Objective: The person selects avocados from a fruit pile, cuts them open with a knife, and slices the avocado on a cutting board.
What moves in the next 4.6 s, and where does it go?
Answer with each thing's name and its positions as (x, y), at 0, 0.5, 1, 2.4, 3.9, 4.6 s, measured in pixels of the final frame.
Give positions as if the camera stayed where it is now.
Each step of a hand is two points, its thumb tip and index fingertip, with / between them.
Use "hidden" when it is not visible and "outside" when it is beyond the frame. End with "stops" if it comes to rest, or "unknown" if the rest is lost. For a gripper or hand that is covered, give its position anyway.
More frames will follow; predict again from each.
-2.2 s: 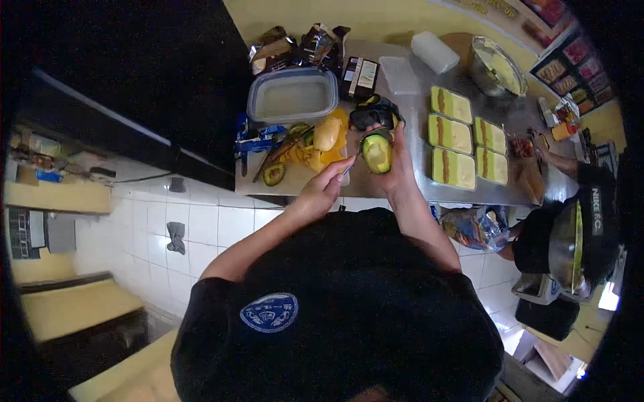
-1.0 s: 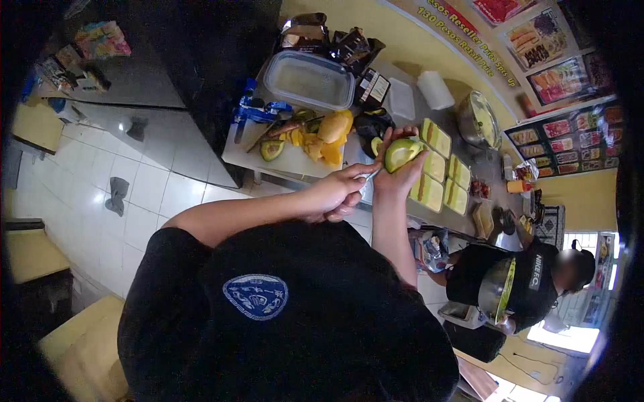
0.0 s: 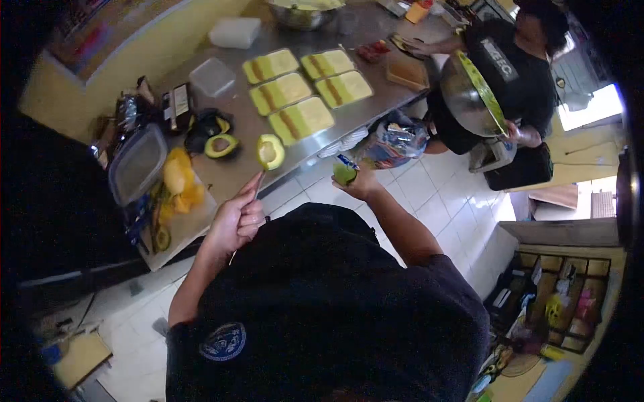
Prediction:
metal spoon: (261, 179) (285, 154) (243, 151) (157, 204) stops
small kitchen knife: (147, 221) (147, 221) (147, 221) hidden (170, 242) (166, 251)
pitted green avocado half: (270, 152) (299, 123) (293, 148) (180, 228) stops
left hand: (253, 192)/(262, 175) (296, 154)/(297, 143) (240, 182)/(236, 162) (146, 234)/(144, 229) (166, 262)/(160, 249) (159, 273)/(157, 267)
right hand: (338, 175)/(337, 166) (388, 122)/(370, 129) (297, 127)/(281, 142) (185, 235)/(177, 212) (179, 245)/(175, 219) (173, 225)/(166, 220)

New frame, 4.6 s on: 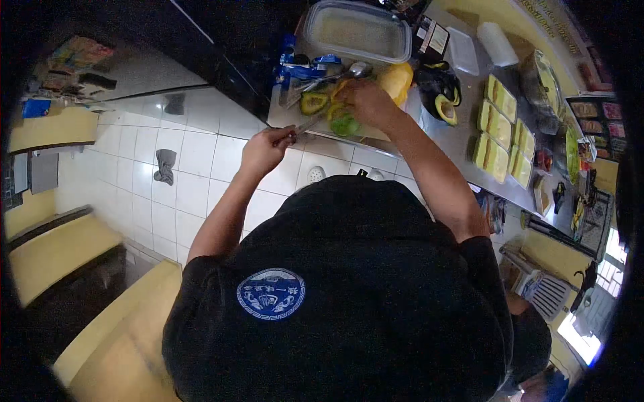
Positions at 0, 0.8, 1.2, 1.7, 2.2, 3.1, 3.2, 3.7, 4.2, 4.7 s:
small kitchen knife: (310, 124) (362, 110) (412, 117) (344, 111) (339, 118) (329, 124) (323, 125) (311, 144) (300, 157) (287, 169)
avocado slice: (333, 110) (479, 132) (482, 162) stops
left hand: (292, 138)/(292, 129) (350, 129)/(347, 118) (398, 133)/(400, 117) (337, 130)/(337, 116) (323, 137)/(328, 124) (314, 136)/(325, 126) (308, 138)/(317, 126) (293, 159)/(301, 148) (282, 173)/(292, 162) (271, 174)/(277, 169)
right hand: (348, 113)/(343, 102) (486, 140)/(484, 136) (491, 164)/(491, 161) (446, 130)/(449, 126) (344, 132)/(362, 110) (345, 129)/(356, 97) (347, 122)/(353, 90) (325, 115)/(323, 105) (316, 116)/(322, 112) (424, 169)/(424, 171)

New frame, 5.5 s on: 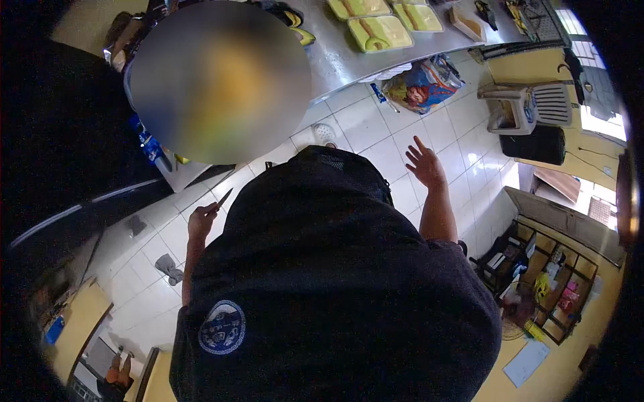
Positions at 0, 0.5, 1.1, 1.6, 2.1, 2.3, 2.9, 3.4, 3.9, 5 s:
small kitchen knife: (222, 200) (210, 185) (192, 169) (190, 162) (237, 109) (242, 108) (204, 146) (201, 150) (201, 147) (203, 152)
avocado slice: (208, 139) (208, 139) (205, 135) (243, 76) (371, 36) stops
left hand: (215, 214)/(214, 205) (203, 208)/(201, 197) (188, 190)/(184, 179) (189, 189)/(184, 178) (228, 141)/(222, 127) (233, 139)/(227, 125) (207, 173)/(198, 161) (203, 173)/(197, 161) (203, 173)/(199, 160) (205, 174)/(204, 157)
right hand: (424, 148)/(416, 141) (337, 116)/(347, 110) (201, 132)/(197, 128) (254, 69)/(250, 65) (378, 33)/(379, 32) (374, 29)/(377, 27) (347, 14)/(347, 9) (217, 146)/(224, 120) (220, 145)/(216, 114) (210, 137)/(196, 129)

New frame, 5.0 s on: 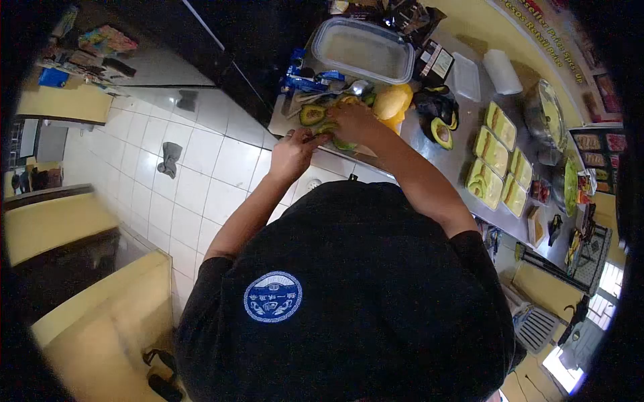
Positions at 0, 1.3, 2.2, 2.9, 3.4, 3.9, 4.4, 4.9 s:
small kitchen knife: (327, 135) (377, 123) (335, 129) (331, 131) (328, 136) (327, 133) (339, 128) (343, 124)
avocado slice: (325, 128) (482, 171) stops
avocado slice: hidden hidden hidden hidden hidden (333, 127) (483, 139) (480, 152)
left hand: (311, 147)/(324, 138) (356, 149)/(366, 133) (323, 146)/(328, 131) (312, 150)/(320, 134) (317, 150)/(324, 137) (314, 149)/(321, 138) (327, 144)/(330, 131) (338, 143)/(339, 129)
right hand: (336, 130)/(333, 114) (490, 169)/(490, 166) (410, 141)/(414, 136) (337, 144)/(357, 130) (336, 144)/(356, 127) (340, 130)/(339, 119) (489, 141)/(488, 137) (487, 151)/(487, 146)

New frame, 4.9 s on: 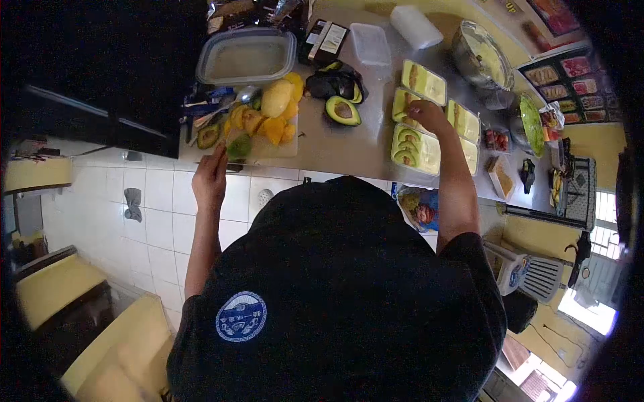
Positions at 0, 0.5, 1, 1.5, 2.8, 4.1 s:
left hand: (224, 157)/(222, 144) (210, 170)/(210, 155) (210, 170)/(212, 153) (213, 170)/(216, 152) (223, 165)/(221, 148) (210, 171)/(212, 156)
right hand: (408, 113)/(407, 108) (267, 147)/(273, 138) (231, 160)/(252, 145) (232, 158)/(252, 144) (410, 102)/(409, 99) (246, 155)/(233, 140)

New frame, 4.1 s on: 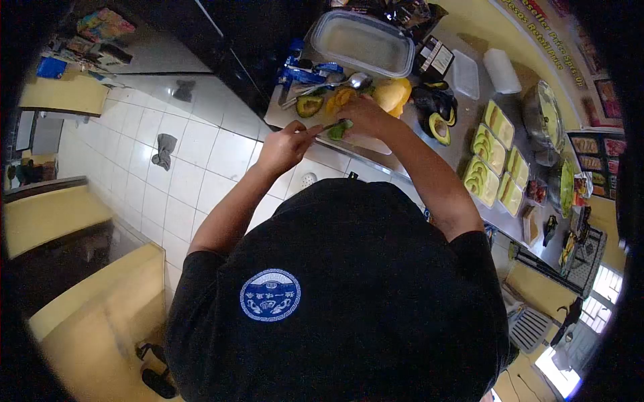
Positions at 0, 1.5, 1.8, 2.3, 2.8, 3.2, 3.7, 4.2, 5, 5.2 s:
small kitchen knife: (331, 126) (357, 140) (359, 145) (341, 133) (333, 130) (333, 129) (332, 128) (332, 127) (316, 122) (332, 127)
left hand: (311, 142)/(319, 128) (350, 151)/(354, 139) (350, 164)/(353, 149) (328, 154)/(333, 138) (310, 145)/(317, 132) (313, 142)/(321, 132) (311, 140)/(321, 129) (315, 141)/(326, 132) (298, 145)/(308, 130) (311, 150)/(322, 134)
right hand: (347, 139)/(338, 120) (492, 130)/(492, 127) (488, 130)/(486, 127) (490, 133)/(487, 126) (404, 119)/(399, 101) (350, 141)/(342, 125) (349, 142)/(340, 127) (346, 138)/(343, 125) (419, 100)/(416, 101) (463, 108)/(459, 109)

